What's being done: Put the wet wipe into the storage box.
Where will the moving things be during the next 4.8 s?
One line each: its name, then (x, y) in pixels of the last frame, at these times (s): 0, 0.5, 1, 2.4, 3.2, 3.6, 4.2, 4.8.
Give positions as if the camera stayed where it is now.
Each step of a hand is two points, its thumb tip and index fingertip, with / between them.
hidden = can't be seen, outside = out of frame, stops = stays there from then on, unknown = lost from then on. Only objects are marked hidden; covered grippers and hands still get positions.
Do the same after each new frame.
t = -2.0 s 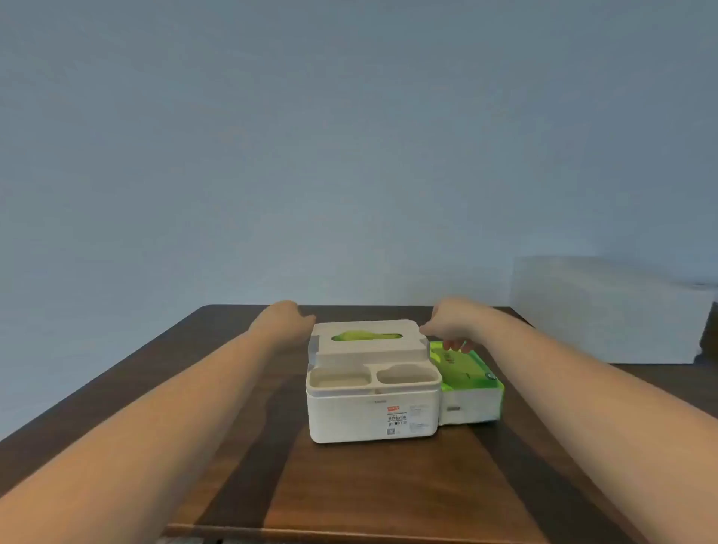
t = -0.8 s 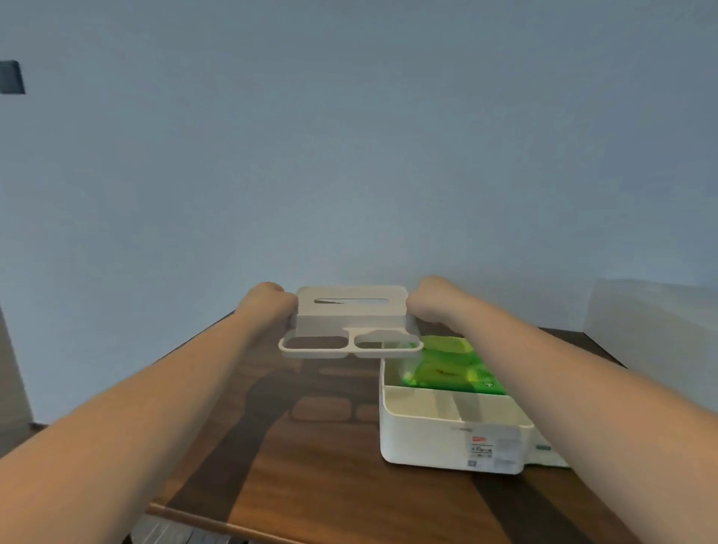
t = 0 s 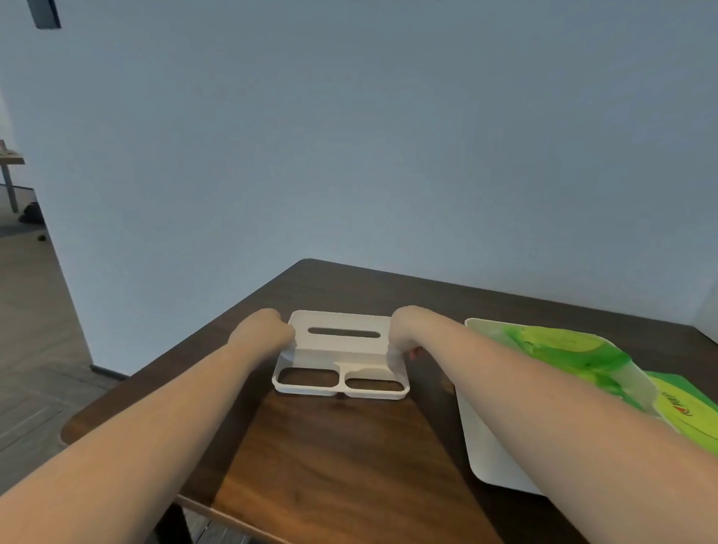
white slotted storage box lid: (342, 352) (346, 352) (393, 362) (393, 362) (393, 362) (393, 362) (393, 362) (346, 354)
flattened green wipe pack: (572, 359) (572, 359) (572, 359) (551, 243) (475, 313) (475, 319) stops
full green wipe pack: (684, 409) (684, 409) (684, 409) (691, 436) (582, 317) (536, 361) (534, 364) (522, 349)
left hand: (281, 330)/(280, 334) (297, 318)/(296, 315) (475, 306)/(462, 305) (462, 249)/(462, 249) (441, 321)/(435, 319) (433, 310)/(417, 296) (369, 310)/(362, 300) (305, 326)/(289, 316)
right hand: (402, 353)/(407, 349) (413, 327)/(417, 341) (578, 287)/(566, 287) (649, 414)/(659, 349) (584, 330)/(555, 241) (543, 387)/(479, 312) (496, 328)/(483, 316) (389, 329)/(390, 320)

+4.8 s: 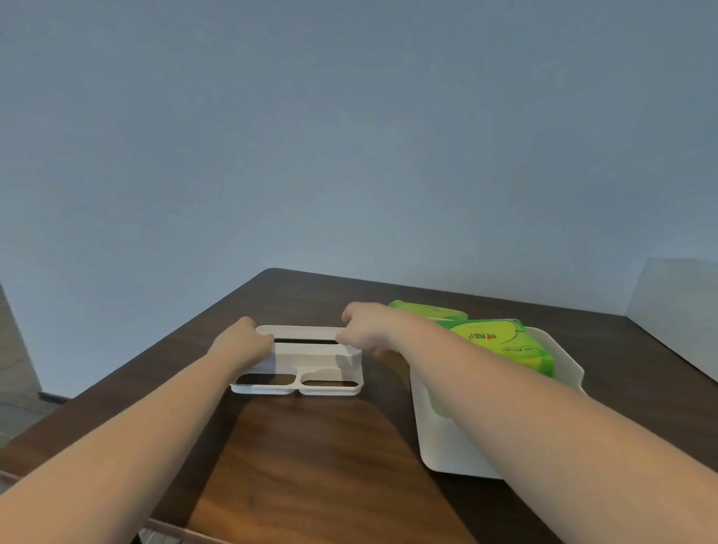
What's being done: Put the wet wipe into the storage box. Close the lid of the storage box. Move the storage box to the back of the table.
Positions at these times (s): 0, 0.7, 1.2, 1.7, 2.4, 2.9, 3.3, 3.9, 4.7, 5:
white slotted storage box lid: (301, 358) (328, 313) (496, 345) (532, 375) (525, 372) (529, 376) (560, 391) (565, 405) (573, 407) (591, 418)
left hand: (266, 334)/(251, 325) (283, 299)/(282, 307) (383, 321)/(390, 318) (405, 336)/(408, 331) (409, 332)/(409, 316) (412, 327)/(429, 324) (468, 355)/(442, 366) (431, 386)/(436, 398) (433, 385)/(429, 419) (429, 385)/(427, 418)
right hand: (346, 332)/(349, 324) (386, 296)/(388, 297) (532, 323)/(541, 328) (559, 354)/(556, 356) (559, 351)/(559, 357) (561, 350)/(558, 358) (561, 359)/(563, 387) (592, 407)/(605, 433) (599, 448)/(584, 433) (598, 419)/(606, 422)

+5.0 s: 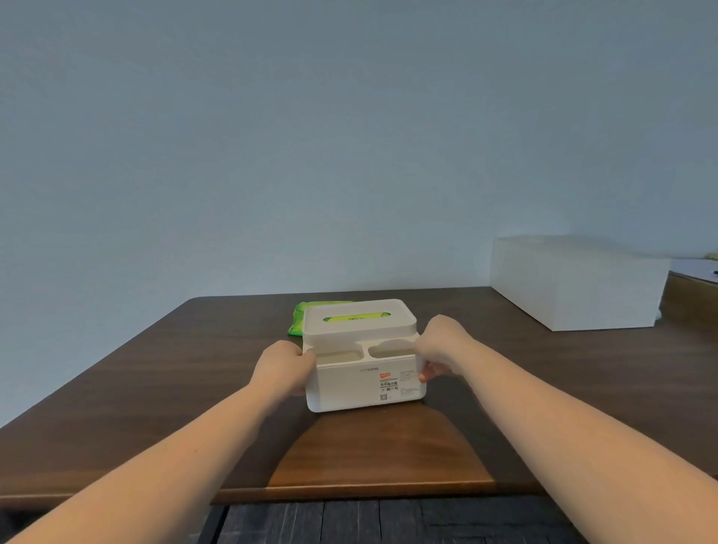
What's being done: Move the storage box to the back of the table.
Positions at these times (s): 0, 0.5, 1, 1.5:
white slotted storage box lid: (360, 331) (407, 310) (460, 283) (472, 268)
white storage box: (365, 375) (409, 350) (464, 313) (476, 294)
full green wipe pack: (357, 317) (404, 298) (456, 275) (469, 261)
left hand: (306, 352)/(305, 376) (358, 325)/(353, 343) (420, 297)/(422, 305) (438, 281)/(438, 285)
right hand: (423, 350)/(421, 349) (458, 344)/(466, 339) (510, 303)/(506, 303) (515, 283)/(512, 284)

